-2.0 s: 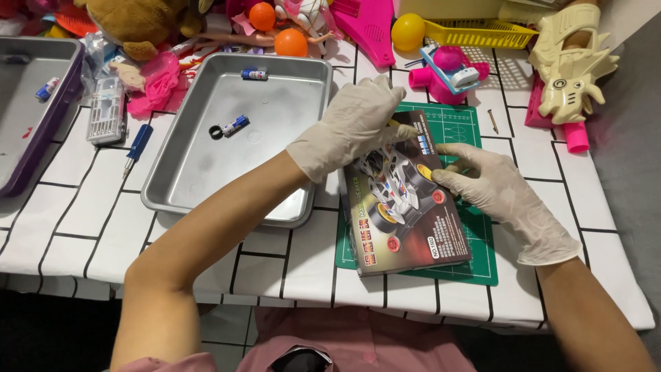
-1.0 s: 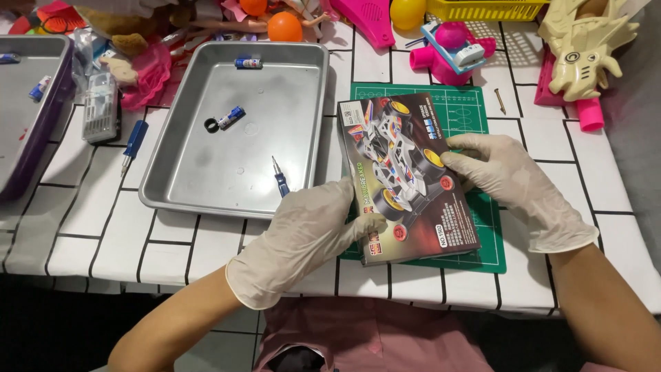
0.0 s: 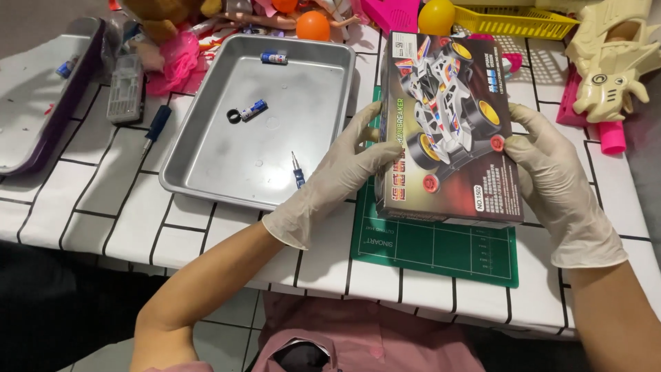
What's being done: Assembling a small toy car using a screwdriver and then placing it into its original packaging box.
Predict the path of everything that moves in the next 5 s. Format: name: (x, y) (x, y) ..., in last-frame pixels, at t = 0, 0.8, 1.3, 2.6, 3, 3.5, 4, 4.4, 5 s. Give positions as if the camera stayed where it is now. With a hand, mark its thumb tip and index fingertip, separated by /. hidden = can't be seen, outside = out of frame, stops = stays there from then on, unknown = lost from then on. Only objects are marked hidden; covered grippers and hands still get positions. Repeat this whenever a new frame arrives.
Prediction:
toy car box with white race car picture: (450, 128) (422, 98) (438, 111) (443, 93) (448, 97) (453, 99) (467, 87) (476, 153) (463, 171)
left hand: (401, 146)/(380, 101) (374, 127)/(356, 89) (358, 114)/(363, 91) (342, 94)/(336, 72) (344, 107)/(362, 96) (349, 121)/(365, 104) (377, 164)/(362, 107) (344, 116)/(400, 130) (380, 196)/(394, 158)
right hand: (507, 140)/(496, 105) (518, 170)/(476, 106) (537, 149)/(513, 112) (527, 154)/(514, 140) (551, 133)/(535, 107) (552, 149)/(529, 107) (583, 101)/(566, 47) (582, 101)/(544, 60) (558, 111)/(533, 88)

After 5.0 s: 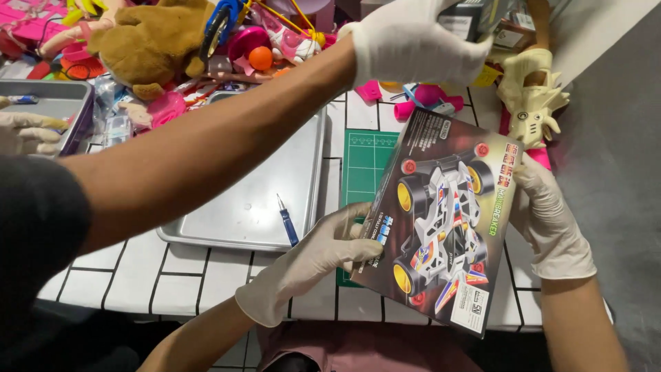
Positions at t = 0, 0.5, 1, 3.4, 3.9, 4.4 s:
toy car box with white race car picture: (442, 219) (433, 213) (419, 201) hidden (406, 153) (409, 160)
left hand: (379, 251)/(382, 211) (378, 251)/(384, 212) (373, 266)/(363, 206) (359, 258)/(378, 236) (381, 246)/(390, 242) (359, 214)/(351, 221)
right hand: (509, 167)/(487, 145) (524, 214)/(469, 152) (486, 274)/(437, 190) unknown

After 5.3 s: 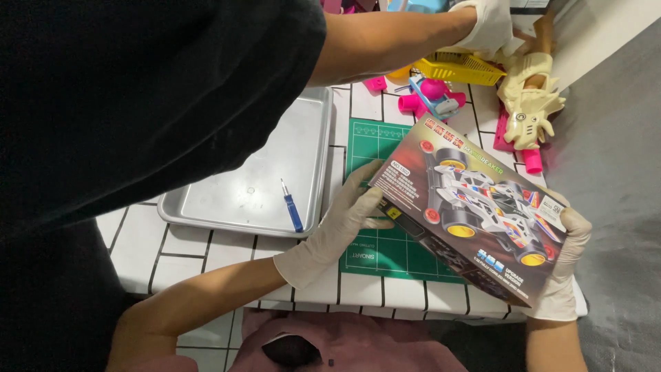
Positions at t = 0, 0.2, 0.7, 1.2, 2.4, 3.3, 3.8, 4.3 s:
toy car box with white race car picture: (473, 207) (474, 206) (469, 204) (447, 185) (461, 189) (448, 194) (443, 188) (449, 188)
left hand: (383, 187)/(381, 163) (385, 184)/(387, 163) (376, 186)/(382, 165) (363, 195)/(356, 161) (364, 221)/(356, 172) (361, 217)/(352, 180) (351, 207)/(343, 170) (360, 212)/(356, 175)
right hand: (583, 199)/(552, 179) (589, 199)/(553, 176) (576, 209)/(540, 189) (514, 222)/(522, 182) (550, 229)/(540, 159) (530, 231)/(513, 201) (526, 228)/(508, 196) (535, 235)/(516, 199)

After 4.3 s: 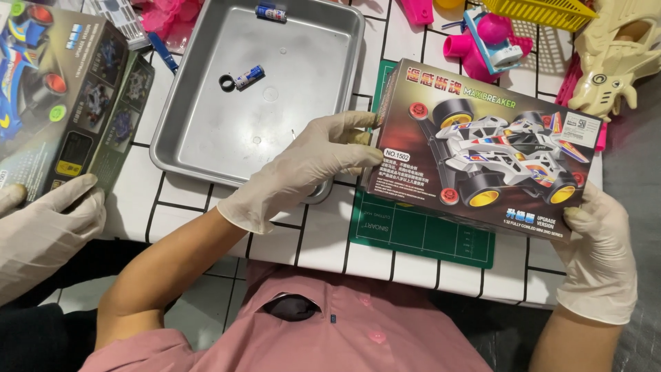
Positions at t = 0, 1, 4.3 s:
toy car box with white race car picture: (483, 148) (502, 143) (547, 206)
left hand: (382, 158)/(383, 119) (398, 146)/(410, 108) (399, 193)/(417, 195)
right hand: (566, 213)/(552, 174) (590, 220)/(564, 183) (614, 230)/(623, 207)

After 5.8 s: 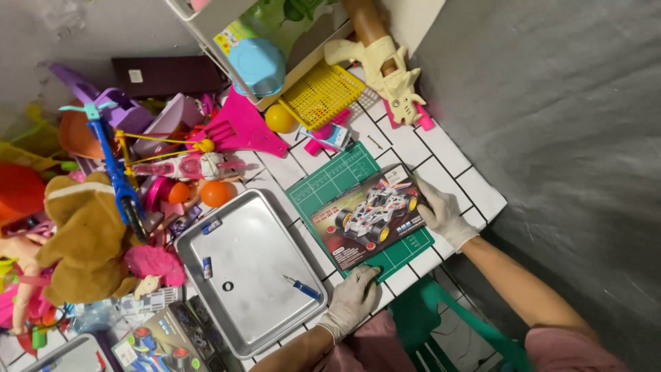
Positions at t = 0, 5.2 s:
toy car box with white race car picture: (370, 216) outside
right hand: (420, 202)/(415, 173) outside

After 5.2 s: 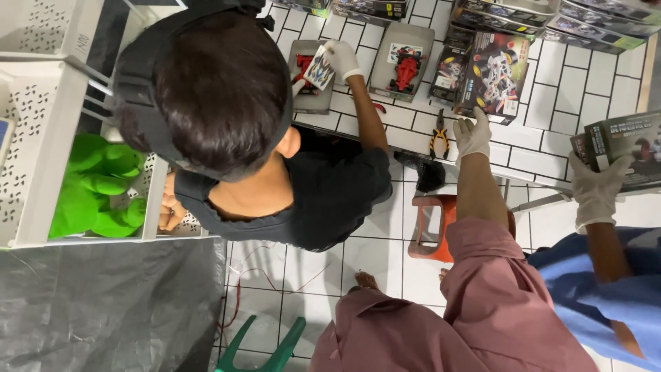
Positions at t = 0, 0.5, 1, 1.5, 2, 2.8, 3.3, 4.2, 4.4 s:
right hand: (477, 105)/(481, 116) (456, 163)/(455, 164) (316, 279)/(323, 279) outside outside outside outside outside outside

